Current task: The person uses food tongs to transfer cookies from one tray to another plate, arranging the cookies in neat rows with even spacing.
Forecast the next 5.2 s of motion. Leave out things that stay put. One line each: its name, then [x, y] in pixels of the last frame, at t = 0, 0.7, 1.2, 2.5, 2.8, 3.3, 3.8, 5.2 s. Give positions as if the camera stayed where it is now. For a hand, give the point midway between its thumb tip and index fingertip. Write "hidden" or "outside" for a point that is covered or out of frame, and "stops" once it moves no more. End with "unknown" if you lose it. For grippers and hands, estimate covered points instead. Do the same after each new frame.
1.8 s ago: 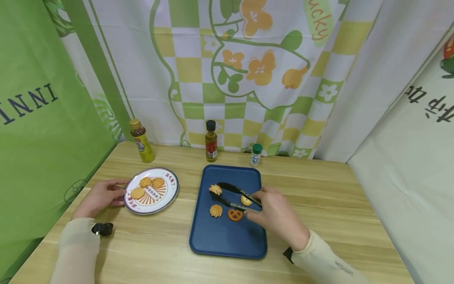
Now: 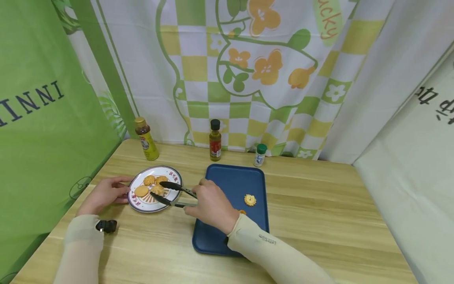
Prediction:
black-tipped metal tongs: [181, 197] [177, 198] [178, 198] [219, 197] [234, 195] [248, 202] [260, 209] [276, 222]
right hand: [194, 202] [190, 205] [191, 204] [228, 200] [241, 199] [259, 205] [269, 212] [285, 226]

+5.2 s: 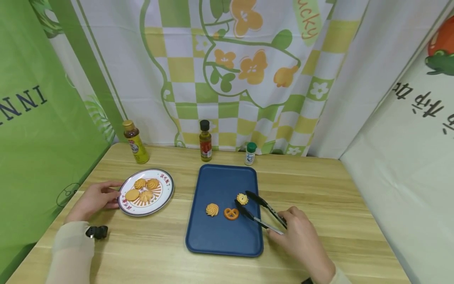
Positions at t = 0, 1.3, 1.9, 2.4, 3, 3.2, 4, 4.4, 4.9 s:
black-tipped metal tongs: [267, 218] [250, 210] [223, 208] [200, 205] [185, 203] [182, 203] [179, 201] [183, 204] [192, 210]
pale yellow ring cookie: [242, 199] [225, 193] [199, 193] [175, 194] [162, 194] stops
right hand: [276, 221] [259, 214] [232, 212] [210, 209] [195, 207] [193, 208] [190, 208] [193, 208] [201, 213]

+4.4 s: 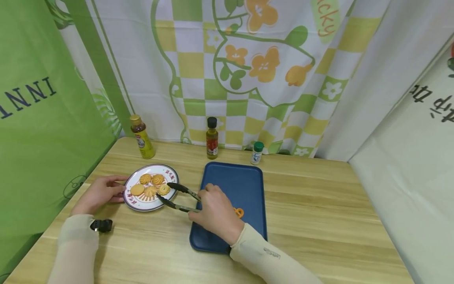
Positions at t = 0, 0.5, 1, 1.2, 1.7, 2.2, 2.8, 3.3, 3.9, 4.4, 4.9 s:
black-tipped metal tongs: [189, 202] [197, 209] [210, 215] [216, 216] [232, 219] [243, 221] [246, 223] [244, 222] [236, 216] [230, 212] [208, 211]
round swirl cookie: [217, 208] [217, 208] [217, 208] [217, 208] [217, 208] [217, 208] [219, 207] [217, 205] [209, 200] [203, 196] [181, 196]
right hand: [198, 206] [207, 212] [219, 219] [224, 220] [240, 222] [251, 225] [255, 228] [253, 227] [245, 221] [238, 216] [218, 215]

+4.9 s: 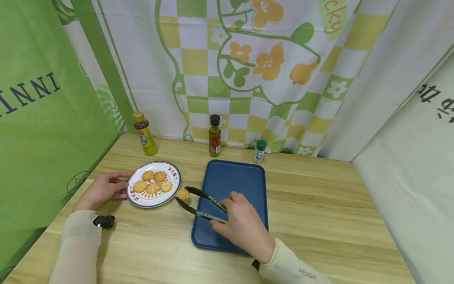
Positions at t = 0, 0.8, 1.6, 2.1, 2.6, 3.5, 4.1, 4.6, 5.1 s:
black-tipped metal tongs: [210, 209] [180, 208] [167, 208] [167, 208] [173, 207] [216, 206] [243, 215] [261, 226] [268, 235]
round swirl cookie: [183, 194] [155, 196] [145, 197] stops
right hand: [220, 213] [192, 213] [181, 216] [180, 216] [185, 211] [225, 211] [251, 221] [269, 231] [277, 240]

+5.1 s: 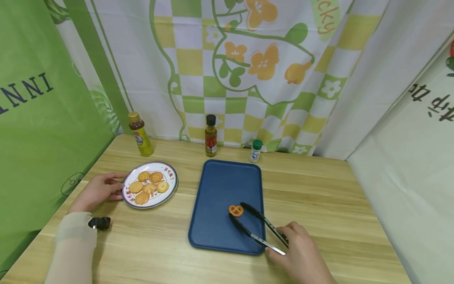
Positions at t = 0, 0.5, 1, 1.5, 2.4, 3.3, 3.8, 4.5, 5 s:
black-tipped metal tongs: [265, 234] [263, 230] [241, 218] [215, 212] [184, 204] [187, 205] [195, 204] [222, 200] [250, 196]
pretzel-shaped cookie: [236, 211] [234, 208] [212, 199] [186, 197] [159, 194] stops
right hand: [273, 239] [272, 234] [250, 223] [224, 216] [194, 208] [196, 208] [205, 207] [231, 205] [259, 201]

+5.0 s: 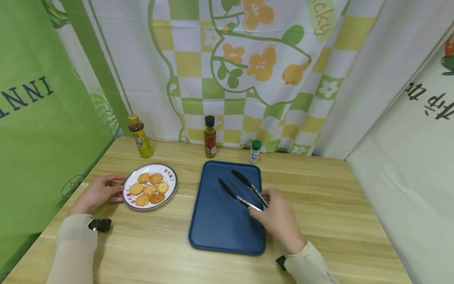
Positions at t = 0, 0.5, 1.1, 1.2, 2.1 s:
black-tipped metal tongs: [250, 196] [277, 197] [301, 202] [303, 203] [307, 210]
right hand: [258, 201] [283, 201] [307, 207] [309, 208] [310, 212]

